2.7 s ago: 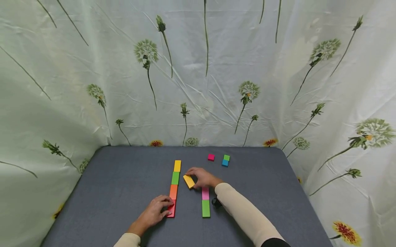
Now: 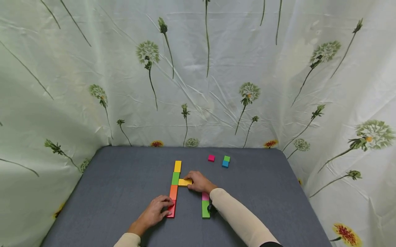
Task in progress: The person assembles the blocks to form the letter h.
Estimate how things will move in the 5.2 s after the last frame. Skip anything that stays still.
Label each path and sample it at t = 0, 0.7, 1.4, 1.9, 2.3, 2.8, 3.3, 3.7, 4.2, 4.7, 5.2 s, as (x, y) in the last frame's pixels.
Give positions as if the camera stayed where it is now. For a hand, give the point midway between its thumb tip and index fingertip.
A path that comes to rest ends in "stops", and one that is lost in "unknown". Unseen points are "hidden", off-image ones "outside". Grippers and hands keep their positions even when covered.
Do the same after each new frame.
blue square block: (225, 164) (225, 164) (225, 164) (225, 164) (226, 164) (225, 166) (225, 167) (218, 170) (211, 174) (201, 179) (197, 182)
right hand: (183, 184) (183, 184) (189, 177) (215, 165) (223, 165) (223, 167) (223, 168) (217, 171) (208, 176) (198, 181) (194, 184)

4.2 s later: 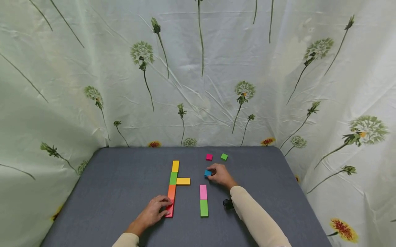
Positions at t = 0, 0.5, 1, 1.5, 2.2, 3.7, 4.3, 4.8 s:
blue square block: (208, 173) (199, 178) (194, 181) stops
magenta square block: (209, 157) (209, 157) (209, 157) (209, 157) (209, 157) (205, 165) (202, 176) (202, 179)
right hand: (205, 175) (195, 180) (192, 183) (191, 183) (190, 183) (205, 167) (202, 178) (201, 181)

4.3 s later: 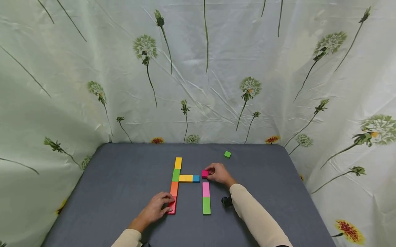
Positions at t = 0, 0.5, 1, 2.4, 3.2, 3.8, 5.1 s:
green square block: (228, 154) (228, 154) (228, 154) (228, 154) (227, 155) (224, 158) (211, 178)
right hand: (204, 176) (204, 178) (203, 180) (201, 179) (224, 155) (222, 160) (207, 180)

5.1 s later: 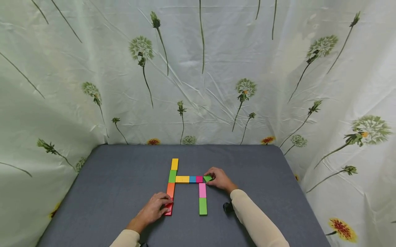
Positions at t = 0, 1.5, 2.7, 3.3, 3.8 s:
right hand: (203, 181) (204, 183) (201, 205) stops

